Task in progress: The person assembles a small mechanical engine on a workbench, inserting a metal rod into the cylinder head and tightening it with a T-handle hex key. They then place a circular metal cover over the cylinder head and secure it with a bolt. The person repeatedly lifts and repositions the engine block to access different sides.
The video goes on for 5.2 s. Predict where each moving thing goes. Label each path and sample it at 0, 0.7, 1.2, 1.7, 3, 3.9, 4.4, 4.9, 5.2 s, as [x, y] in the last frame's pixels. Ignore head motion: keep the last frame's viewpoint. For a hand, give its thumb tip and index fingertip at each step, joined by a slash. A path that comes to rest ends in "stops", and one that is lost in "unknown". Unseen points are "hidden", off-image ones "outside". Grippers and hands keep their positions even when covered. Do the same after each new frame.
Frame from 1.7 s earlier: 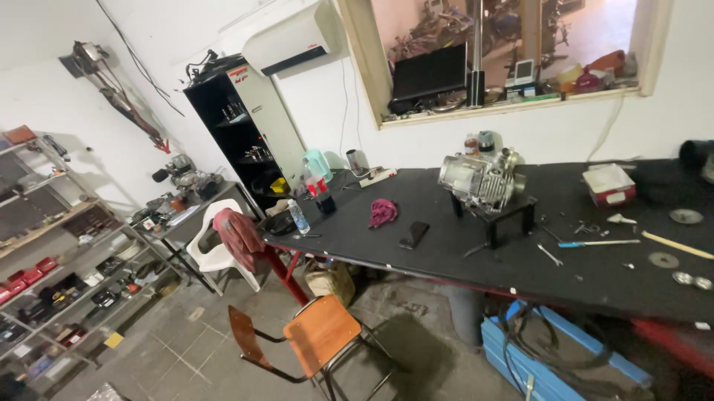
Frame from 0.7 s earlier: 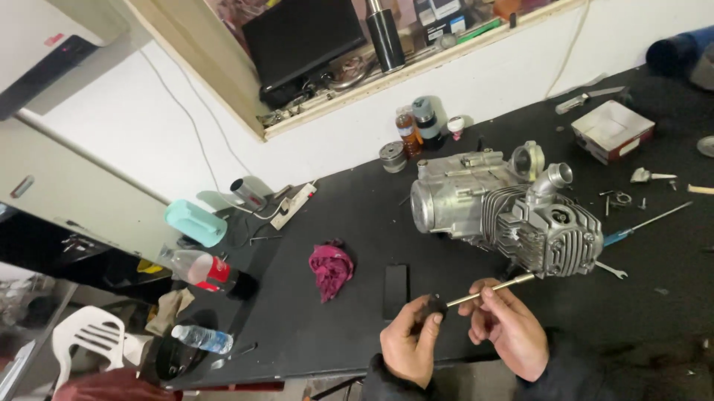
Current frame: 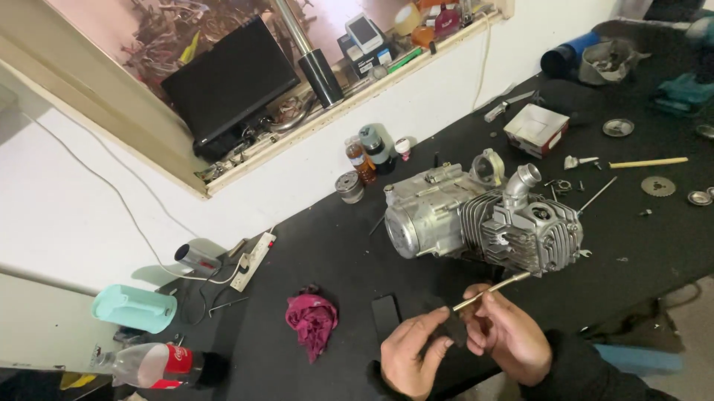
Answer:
left hand: [447, 339]/[441, 312] [430, 337]/[423, 336] [438, 349]/[439, 353] [426, 319]/[423, 284] [420, 310]/[419, 279] [423, 308]/[441, 311] [444, 328]/[441, 291] [447, 318]/[444, 287] [440, 314]/[448, 311]

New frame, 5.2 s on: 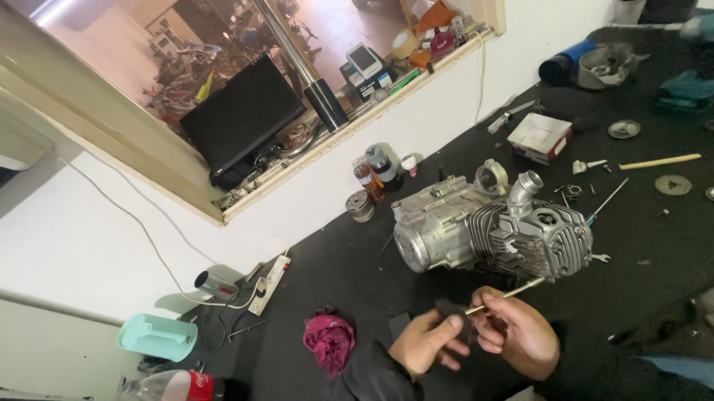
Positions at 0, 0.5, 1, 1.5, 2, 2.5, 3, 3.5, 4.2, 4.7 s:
T-handle socket wrench with black grip: [491, 302] [487, 305] [484, 304] [477, 305] [482, 277] [479, 278] [481, 274] [485, 277] [489, 267] [483, 277]
left hand: [454, 319]/[464, 316] [465, 331]/[467, 315] [459, 329]/[454, 304] [443, 317]/[448, 292] [450, 306]/[442, 267] [419, 308]/[403, 266] [424, 313]/[427, 286] [434, 311]/[440, 279] [440, 300]/[458, 271] [434, 307]/[424, 278]
right hand: [488, 297]/[481, 308] [484, 299]/[475, 306] [483, 298]/[474, 307] [474, 294]/[467, 309] [475, 274]/[466, 284] [478, 269]/[466, 284] [482, 266]/[474, 283] [488, 269]/[479, 284] [486, 266]/[476, 278] [482, 266]/[473, 281]

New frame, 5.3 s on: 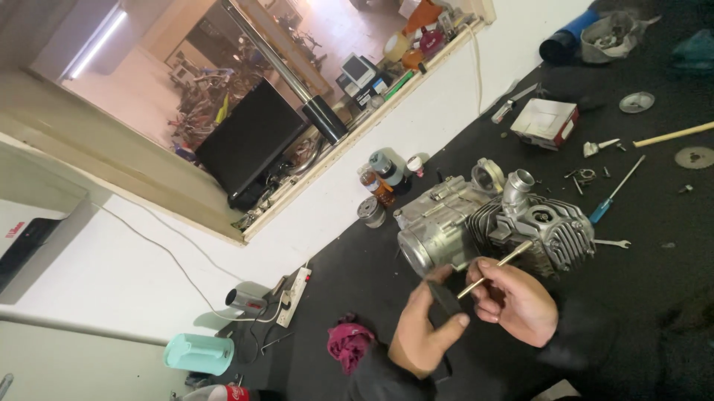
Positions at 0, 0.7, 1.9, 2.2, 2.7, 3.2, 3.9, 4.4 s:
T-handle socket wrench with black grip: [483, 277] [483, 273] [480, 279] [484, 283] [487, 290] [496, 312] [503, 313] [511, 316]
left hand: [449, 309]/[453, 278] [432, 305]/[436, 287] [440, 271]/[453, 298] [450, 272]/[449, 310] [458, 289]/[456, 321] [450, 296]/[458, 330] [469, 300]/[472, 339] [511, 337]/[492, 355]
right hand: [484, 264]/[476, 280] [485, 261]/[478, 277] [566, 203]/[544, 209] [566, 204]/[536, 203] [562, 196]/[533, 199] [563, 197]/[537, 199] [566, 199]/[539, 201] [570, 199]/[541, 201]

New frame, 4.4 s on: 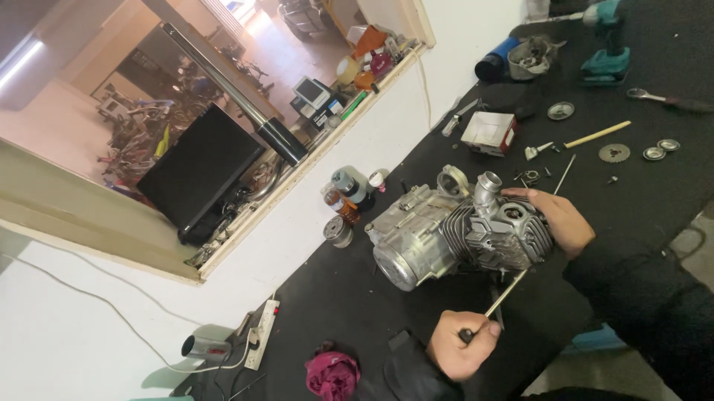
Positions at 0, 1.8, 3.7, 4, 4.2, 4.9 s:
T-handle socket wrench with black grip: [493, 307] outside hidden hidden hidden outside
round chrome valve cap: [654, 154] [654, 154] [654, 154] [654, 154] [654, 154] [677, 143]
left hand: [496, 328]/[480, 349] outside unknown
right hand: [530, 193]/[504, 196] [635, 308]/[633, 316] [484, 381]/[474, 372] [655, 322]/[641, 302] [708, 223]/[706, 195] [654, 184]/[651, 183]

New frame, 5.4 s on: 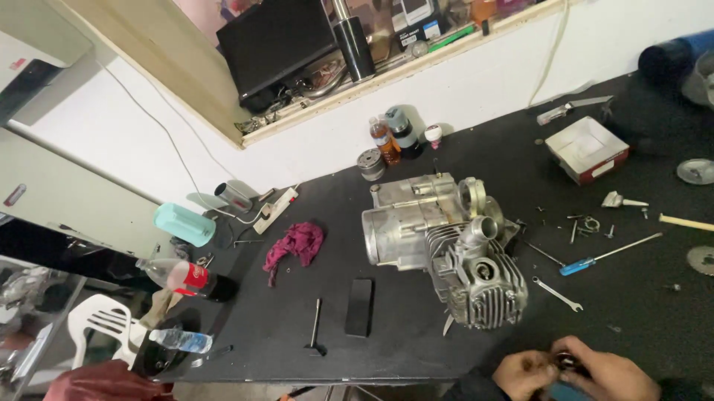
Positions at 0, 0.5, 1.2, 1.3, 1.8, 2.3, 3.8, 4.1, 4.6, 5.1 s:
round chrome valve cap: [551, 361] [519, 365] [479, 369] [476, 371] [470, 355] [470, 359] stops
round chrome valve cap: [568, 362] [549, 333] [512, 277] [512, 283] [507, 281] [513, 284] [526, 281] [523, 285] [523, 282] [527, 281]
left hand: [549, 363]/[551, 374] [531, 377]/[527, 381] [498, 351]/[500, 361] [495, 348]/[497, 357] [494, 343]/[493, 353] [495, 346]/[496, 357] [488, 349]/[489, 359] stops
right hand: [562, 376]/[553, 351] [548, 394]/[537, 362] [523, 300]/[529, 266] [526, 302]/[534, 268] [517, 300]/[524, 271] [525, 302]/[536, 278] [530, 296]/[548, 283] [533, 303]/[529, 279] [525, 298]/[533, 269] [529, 288]/[539, 272]

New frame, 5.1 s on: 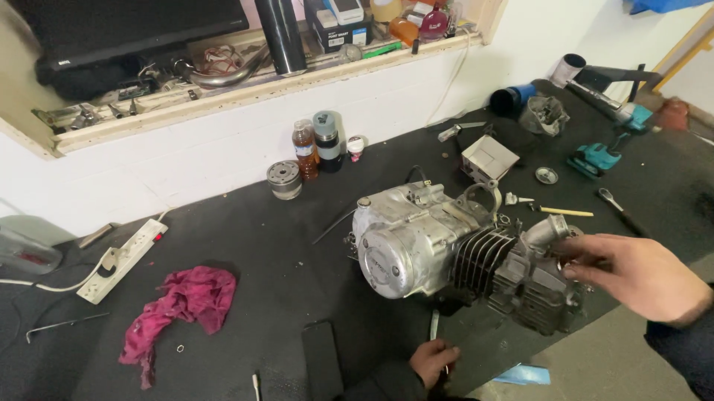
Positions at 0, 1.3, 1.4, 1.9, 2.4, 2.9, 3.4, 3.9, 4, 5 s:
round chrome valve cap: [570, 265] [567, 266] [569, 265] [566, 268] [566, 270] [562, 267] [560, 268] [556, 266] stops
right hand: [566, 272]/[562, 255] [571, 283]/[553, 254] [567, 280]/[557, 248] [571, 283]/[556, 253] [573, 283]/[559, 257] [567, 264]/[572, 254] [577, 276]/[571, 254] [563, 274]/[574, 268] [565, 274]/[566, 252] [550, 273]/[563, 265]

